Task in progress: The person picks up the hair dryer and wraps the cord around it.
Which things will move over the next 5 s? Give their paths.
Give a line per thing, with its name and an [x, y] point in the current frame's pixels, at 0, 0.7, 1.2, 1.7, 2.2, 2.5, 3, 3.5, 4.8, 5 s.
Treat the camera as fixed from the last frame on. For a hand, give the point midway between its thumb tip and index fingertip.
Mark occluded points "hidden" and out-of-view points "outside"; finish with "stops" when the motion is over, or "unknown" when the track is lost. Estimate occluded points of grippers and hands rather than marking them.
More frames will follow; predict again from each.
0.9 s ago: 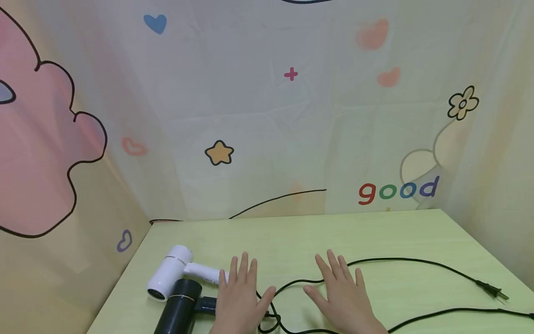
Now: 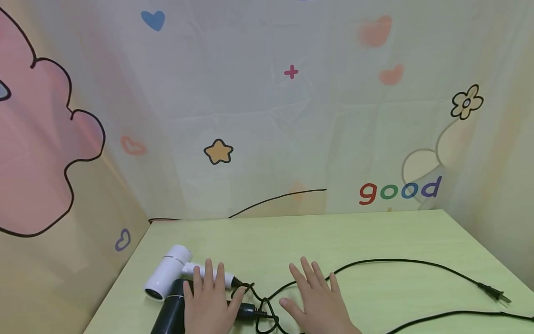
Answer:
black hair dryer with cord: [179, 308] [179, 308] [179, 308] [194, 304] [192, 306] [197, 302] [222, 281] [242, 271] [227, 256] [226, 256]
left hand: [237, 268] [210, 277] [200, 285] [193, 290] [189, 299] [195, 298] [219, 276] [236, 261] [224, 248] [224, 248]
right hand: [288, 273] [274, 290] [274, 309] [285, 321] [286, 304] [289, 286] [304, 263] [317, 251] [307, 297] [306, 295]

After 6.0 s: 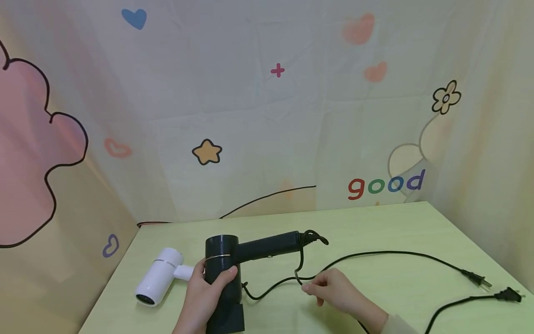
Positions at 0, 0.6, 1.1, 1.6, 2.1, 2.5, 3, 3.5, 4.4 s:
black hair dryer with cord: [232, 258] [245, 271] [257, 291] [259, 297] [252, 291] [247, 287] [237, 280] [230, 274] [220, 263]
left hand: [229, 253] [242, 265] [253, 282] [256, 286] [248, 280] [243, 277] [232, 271] [226, 266] [218, 256]
right hand: [305, 283] [316, 264] [319, 245] [323, 231] [317, 228] [317, 233] [315, 250] [316, 277] [310, 306]

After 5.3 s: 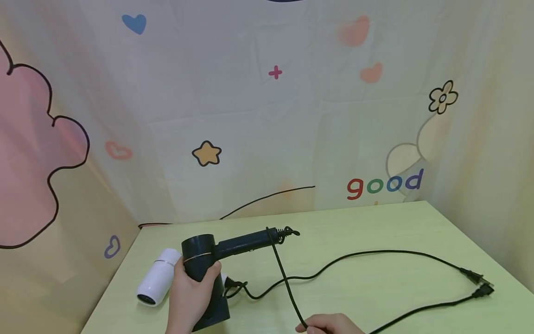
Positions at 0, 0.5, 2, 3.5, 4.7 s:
black hair dryer with cord: [209, 257] [211, 256] [235, 269] [248, 283] [238, 279]
left hand: [207, 251] [209, 251] [232, 260] [243, 271] [235, 268]
right hand: [301, 319] [300, 306] [314, 264] [314, 236] [310, 249]

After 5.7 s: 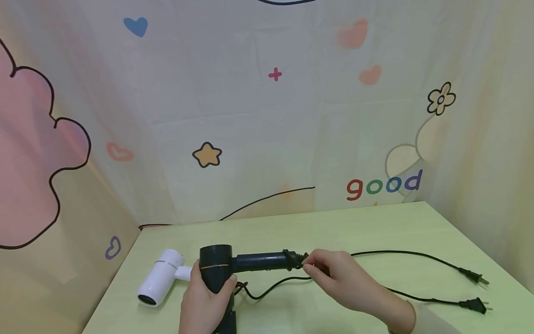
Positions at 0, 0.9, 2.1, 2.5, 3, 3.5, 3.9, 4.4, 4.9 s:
black hair dryer with cord: [226, 267] [207, 261] [222, 261] [230, 264] [237, 268] [241, 273] [243, 277] [247, 284] [249, 286]
left hand: [222, 260] [203, 255] [219, 255] [224, 258] [232, 262] [236, 265] [238, 268] [242, 272] [243, 273]
right hand: [303, 265] [306, 299] [312, 291] [311, 280] [311, 271] [317, 266] [314, 257] [314, 247] [316, 241]

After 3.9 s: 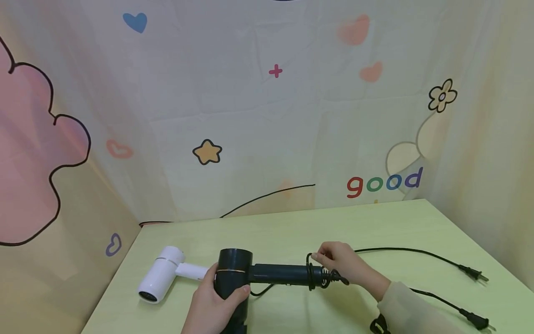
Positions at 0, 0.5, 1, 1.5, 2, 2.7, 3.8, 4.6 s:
black hair dryer with cord: [244, 274] [247, 281] [249, 283] [246, 281] [246, 279] [239, 275] [225, 263] [214, 259]
left hand: [239, 265] [242, 269] [243, 270] [242, 270] [243, 268] [236, 263] [220, 256] [213, 252]
right hand: [314, 254] [314, 245] [316, 239] [315, 241] [313, 247] [308, 262] [303, 282] [311, 291]

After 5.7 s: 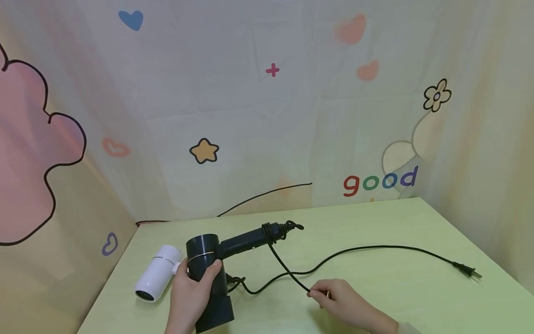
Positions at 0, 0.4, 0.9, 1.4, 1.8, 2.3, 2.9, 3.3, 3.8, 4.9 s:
black hair dryer with cord: [214, 256] [222, 259] [229, 262] [235, 263] [240, 267] [246, 276] [247, 279] [244, 279] [242, 276] [233, 264]
left hand: [210, 251] [219, 252] [224, 255] [229, 257] [236, 259] [241, 265] [243, 267] [239, 267] [239, 264] [229, 254]
right hand: [308, 286] [310, 278] [313, 272] [319, 261] [316, 252] [316, 243] [315, 231] [311, 226] [308, 232] [303, 261]

